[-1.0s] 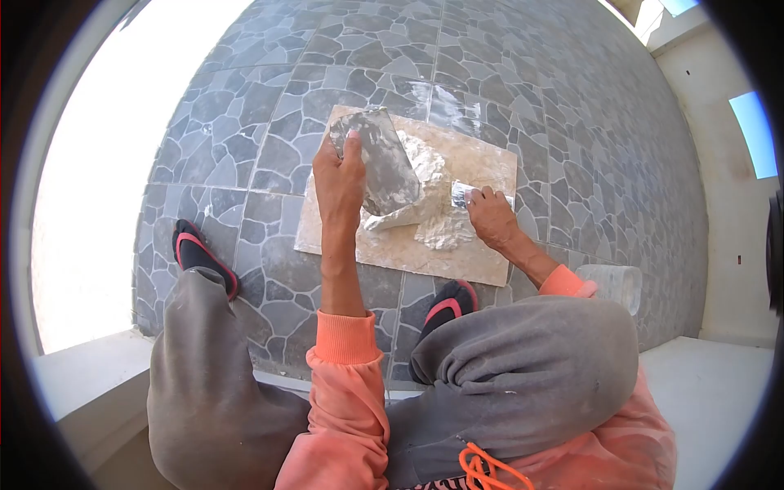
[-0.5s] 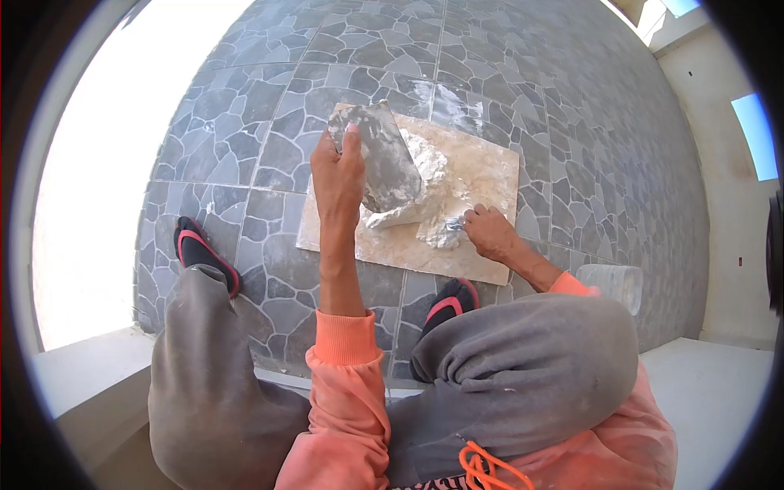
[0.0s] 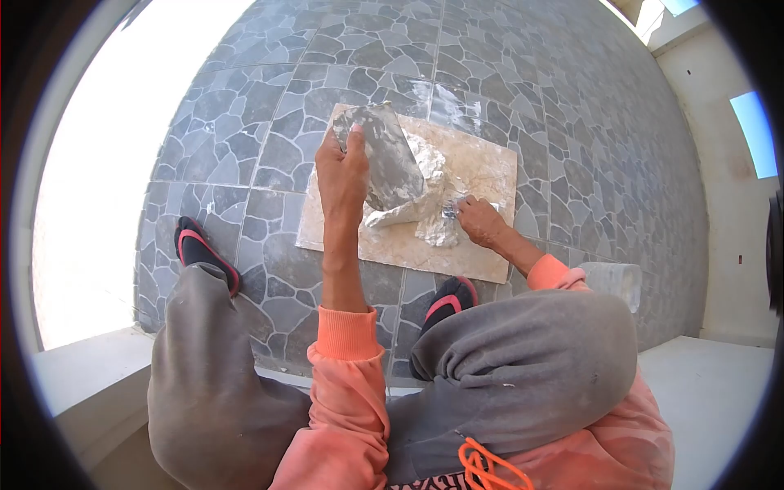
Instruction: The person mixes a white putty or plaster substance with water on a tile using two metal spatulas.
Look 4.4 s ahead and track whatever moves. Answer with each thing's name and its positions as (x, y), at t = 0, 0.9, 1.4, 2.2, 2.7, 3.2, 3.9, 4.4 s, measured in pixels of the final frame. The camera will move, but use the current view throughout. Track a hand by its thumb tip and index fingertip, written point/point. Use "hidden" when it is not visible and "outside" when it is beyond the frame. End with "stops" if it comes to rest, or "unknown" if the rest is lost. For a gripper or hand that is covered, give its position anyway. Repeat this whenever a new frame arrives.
wide metal scraper plate: (381, 157) (376, 156) (372, 155) (300, 145) (320, 143) (324, 138) (333, 137) (332, 137)
small metal spatula: (462, 209) (464, 187) (476, 199) (458, 225) (452, 227) (463, 205) (461, 209) (467, 196)
left hand: (359, 124)/(361, 129) (352, 124)/(357, 126) (346, 128)/(349, 133) (258, 122)/(270, 123) (280, 115)/(295, 129) (281, 116)/(292, 127) (292, 113)/(304, 131) (293, 116)/(304, 118)
right hand: (469, 218)/(463, 211) (470, 200)/(469, 197) (479, 221)/(473, 209) (456, 241)/(451, 231) (449, 241)/(446, 231) (464, 224)/(458, 212) (459, 224)/(458, 219) (466, 209)/(467, 206)

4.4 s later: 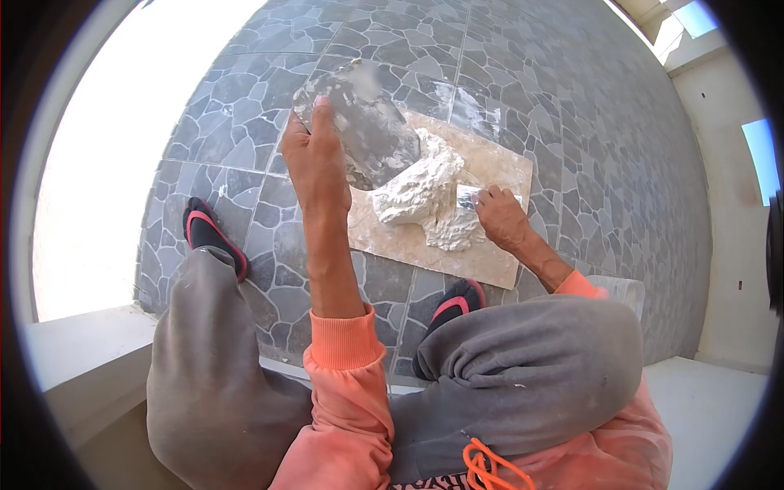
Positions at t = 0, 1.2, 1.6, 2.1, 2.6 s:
wide metal scraper plate: (361, 127) (371, 125) stops
small metal spatula: (484, 200) (482, 201) (473, 208) (481, 189) (486, 169)
left hand: (324, 102)/(333, 106) (332, 94)/(343, 111) (337, 94)/(350, 102) stops
right hand: (482, 213)/(483, 210) (483, 218)/(484, 217) (480, 212)/(477, 210) (481, 200)/(479, 200) (486, 185)/(483, 181)

